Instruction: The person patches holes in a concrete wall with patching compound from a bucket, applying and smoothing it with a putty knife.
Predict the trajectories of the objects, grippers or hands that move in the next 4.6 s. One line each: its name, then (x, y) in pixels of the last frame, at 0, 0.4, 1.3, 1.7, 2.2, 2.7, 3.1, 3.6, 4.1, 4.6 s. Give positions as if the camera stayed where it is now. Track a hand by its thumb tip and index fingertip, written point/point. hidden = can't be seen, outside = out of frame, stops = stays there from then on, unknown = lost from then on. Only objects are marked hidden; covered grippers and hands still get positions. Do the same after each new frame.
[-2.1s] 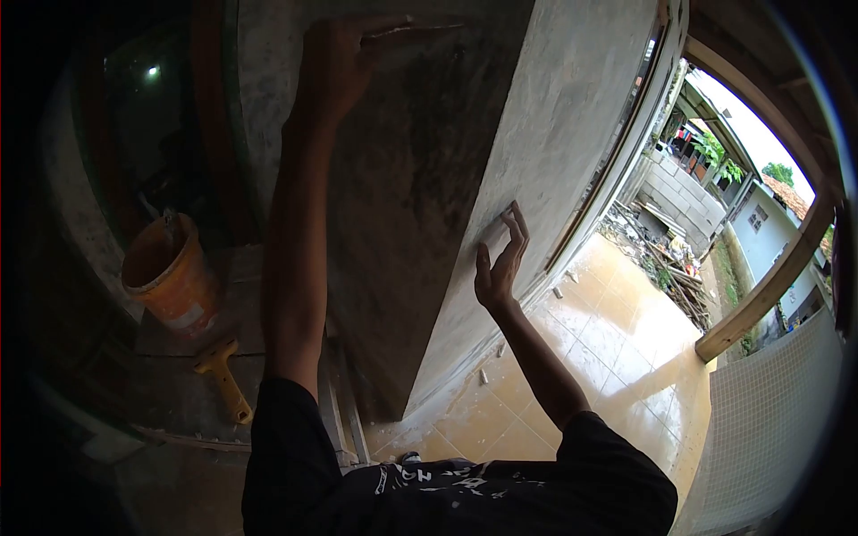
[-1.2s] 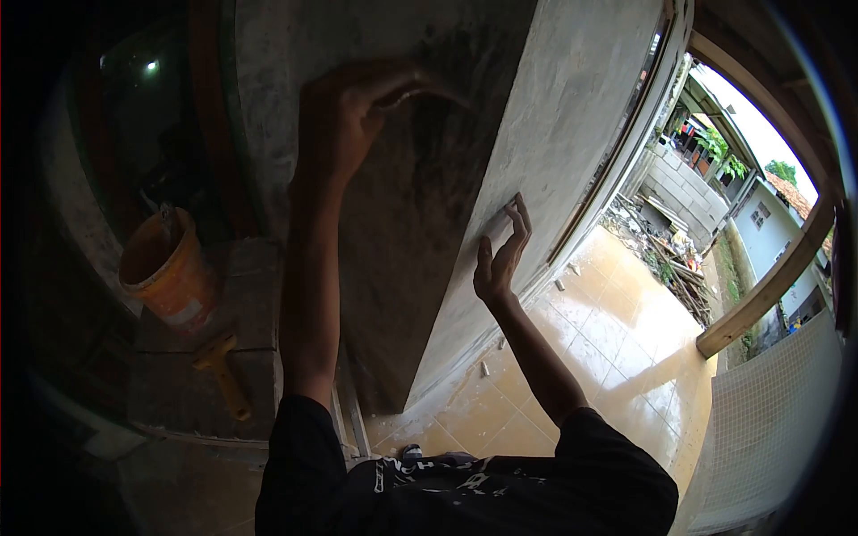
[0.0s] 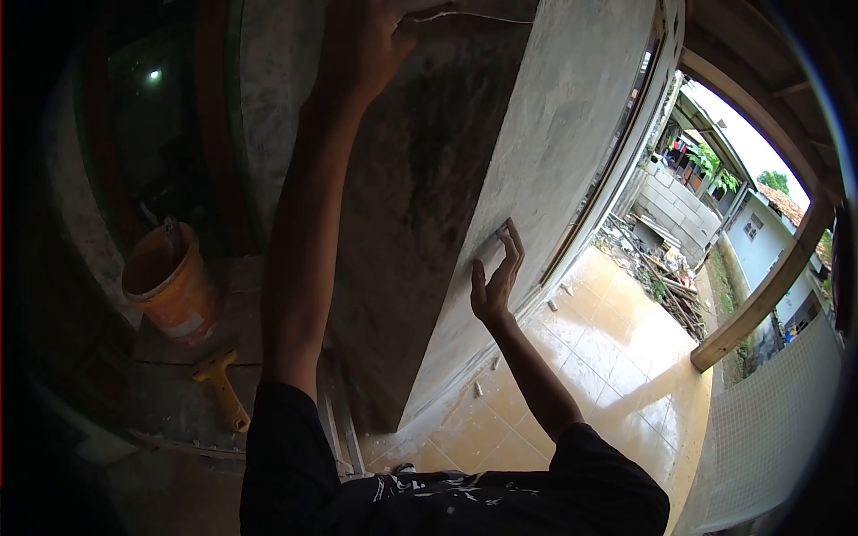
dark red plastic putty knife: (463, 11) (434, 201) (439, 406) (439, 382) (406, 294) (385, 231) (388, 269) (394, 314) (258, 361) (127, 248)
left hand: (417, 14)/outside (400, 212)/(425, 187) (424, 434)/(427, 438) (382, 519)/(387, 495) (265, 457)/(269, 445) (267, 461)/(273, 449) (269, 466)/(277, 455) (262, 471)/(267, 462) (109, 335)/(106, 314) (142, 308)/(132, 249)

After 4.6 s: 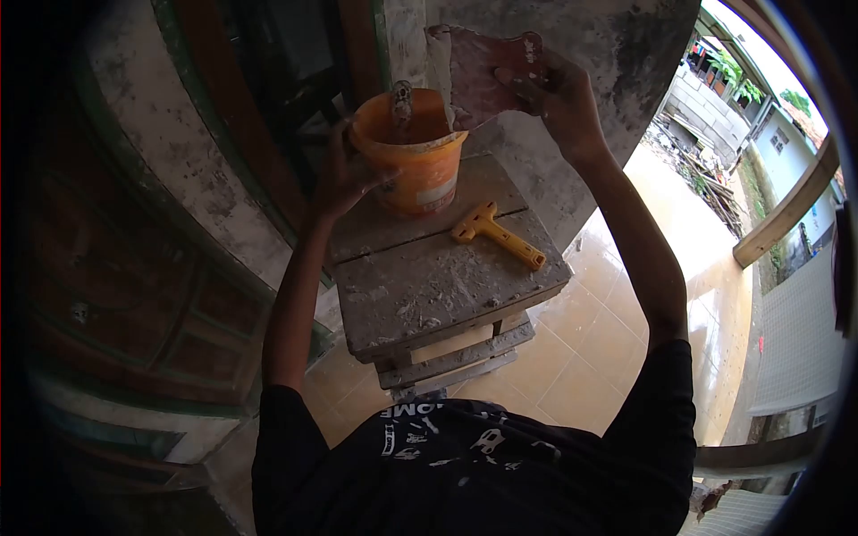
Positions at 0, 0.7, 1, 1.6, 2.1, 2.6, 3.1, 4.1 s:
dark red plastic putty knife: (485, 74) (406, 155) (375, 151) (406, 162) (409, 167) (423, 168) (425, 174) (429, 133)
orange plastic bucket: (409, 150) (409, 155) (411, 163) (417, 160) (421, 153) (433, 160) (431, 165) (420, 150)
plaster-crusted hand tool: (401, 106) (401, 106) (401, 106) (390, 117) (405, 112) (417, 112) (417, 117) (399, 110)
left hand: (399, 170)/(359, 114) (396, 207)/(349, 156) (400, 214)/(349, 158) (370, 128)/(343, 146) (382, 121)/(376, 89) (420, 105)/(398, 97) (416, 109)/(400, 101) (398, 98)/(382, 98)
right hand: (506, 75)/(502, 61) (435, 141)/(419, 132) (410, 140)/(390, 131) (416, 139)/(410, 141) (419, 147)/(412, 150) (434, 144)/(424, 149) (436, 155)/(430, 158) (472, 110)/(461, 108)

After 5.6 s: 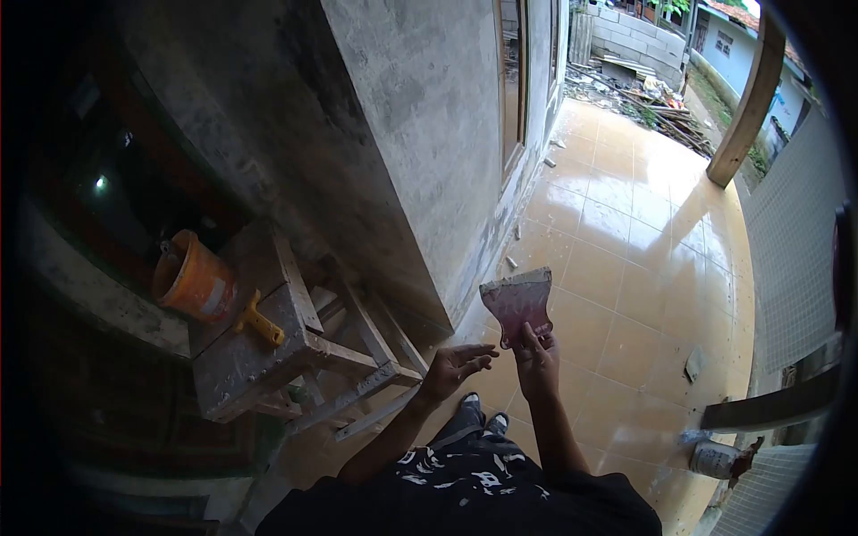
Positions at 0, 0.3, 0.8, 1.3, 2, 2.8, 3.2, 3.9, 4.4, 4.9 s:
dark red plastic putty knife: (517, 303) (501, 258) (462, 139) (407, 114) (409, 120) (429, 152) (400, 62) (429, 122) (409, 139) (398, 86)
left hand: (485, 361)/(492, 348) (452, 301)/(459, 295) (353, 160)/(345, 150) (358, 64)/(317, 44) (356, 68)/(319, 46) (359, 64)/(320, 43) (341, 70)/(312, 47) (360, 78)/(315, 58) unknown
right hand: (528, 328)/(526, 322) (515, 279)/(512, 273) (466, 145)/(464, 136) (419, 143)/(412, 118) (427, 146)/(415, 124) (442, 165)/(432, 153) (417, 85)/(408, 68) (446, 123)/(441, 130) (420, 142)/(417, 153) (420, 106)/(409, 85)

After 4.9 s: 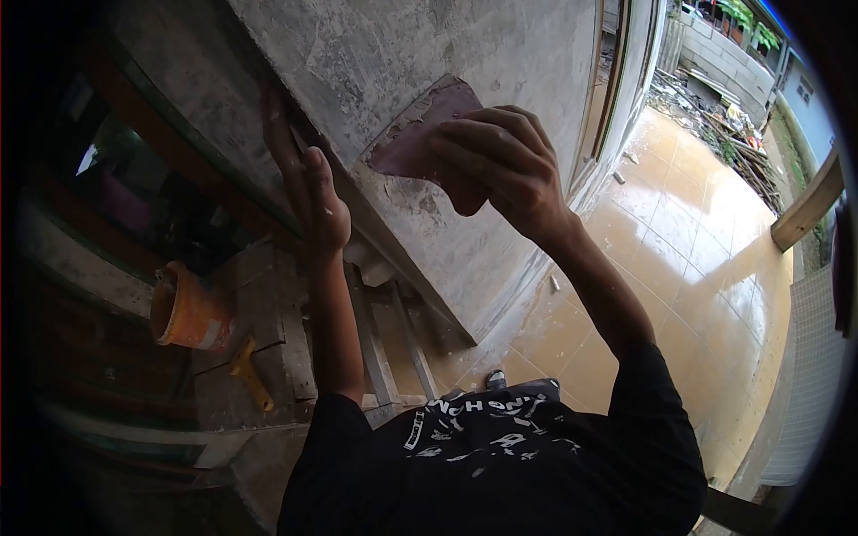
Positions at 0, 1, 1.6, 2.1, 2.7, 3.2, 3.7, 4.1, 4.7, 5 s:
dark red plastic putty knife: (426, 138) (462, 212) (547, 191) (557, 66) (506, 155) (499, 71) outside (476, 51) (491, 152) (470, 141)
left hand: (318, 147)/(270, 90) (315, 141)/(272, 85) (337, 136)/(273, 109) (345, 125)/(250, 112) (370, 139)/(252, 117) (327, 109)/(228, 104) outside/(182, 6) (200, 36)/(175, 28) (185, 237)/(182, 161) (237, 194)/(248, 136)
right hand: (463, 175)/(444, 146) (479, 242)/(465, 218) (563, 198)/(556, 197) (570, 88)/(570, 65) (522, 158)/(507, 160) (515, 105)/(500, 71) outside (505, 52)/(491, 56) (525, 155)/(501, 143) (503, 140)/(484, 128)

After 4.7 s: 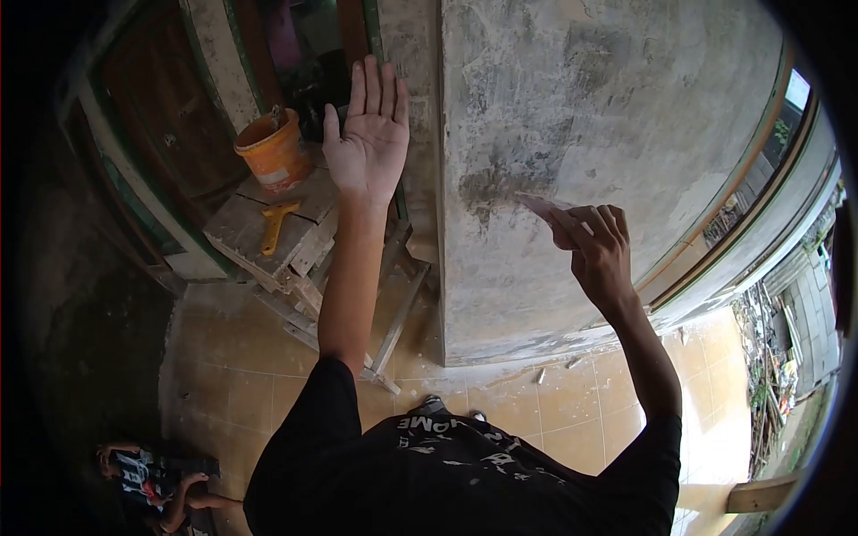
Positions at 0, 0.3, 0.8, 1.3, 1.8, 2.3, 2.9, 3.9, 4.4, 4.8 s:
dark red plastic putty knife: (547, 210) (530, 186) (432, 116) (420, 136) (438, 301) (456, 250) (502, 336) (578, 322) (621, 287) (597, 329)
left hand: (327, 103)/(360, 62) (376, 107)/(408, 81) (429, 171)/(427, 133) (406, 177)/(407, 143) (386, 191)/(395, 169) (404, 227)/(413, 221) (416, 281)/(420, 279) (545, 311)/(547, 289) (548, 310)/(549, 285) (546, 308)/(545, 281)
right hand: (570, 231)/(556, 208) (553, 203)/(543, 184) (449, 144)/(418, 111) (419, 174)/(401, 133) (444, 316)/(435, 297) (442, 286)/(439, 257) (515, 344)/(517, 339) (582, 324)/(580, 324) (626, 294)/(621, 294) (605, 326)/(603, 327)

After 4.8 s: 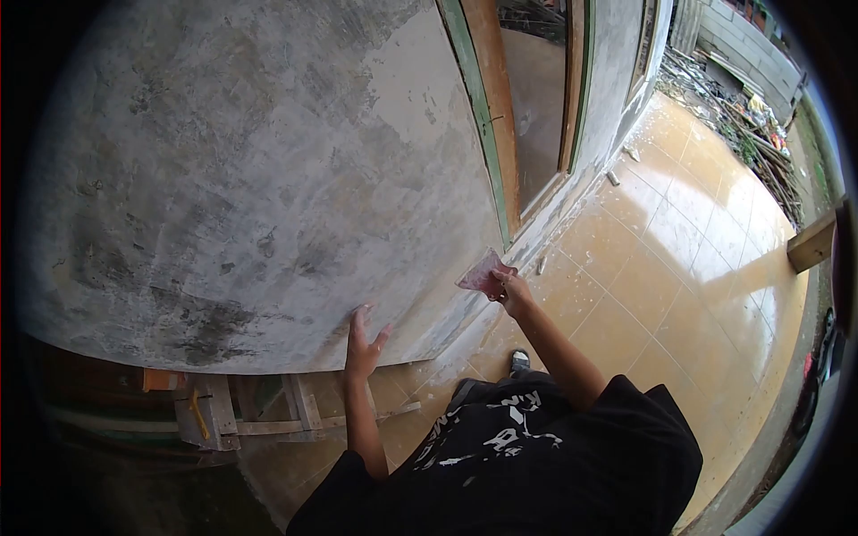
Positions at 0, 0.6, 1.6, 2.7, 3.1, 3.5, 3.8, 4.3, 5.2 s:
dark red plastic putty knife: (485, 276) (460, 171) (384, 135) (435, 163) (364, 190) (360, 188) (425, 189) (368, 104) (352, 135)
left hand: (389, 328)/(370, 303) (399, 297)/(381, 269) (386, 293)/(354, 259) (381, 291)/(355, 254) (376, 305)/(370, 280) (375, 310)/(376, 291) (383, 300)/(377, 279) (383, 307)/(379, 291) (320, 349)/(318, 345)
right hand: (491, 268)/(493, 267) (472, 179)/(472, 178) (402, 157)/(391, 128) (444, 184)/(437, 175) (376, 198)/(377, 211) (368, 195)/(380, 205) (433, 191)/(439, 183) (388, 133)/(372, 103) (385, 163)/(362, 146)

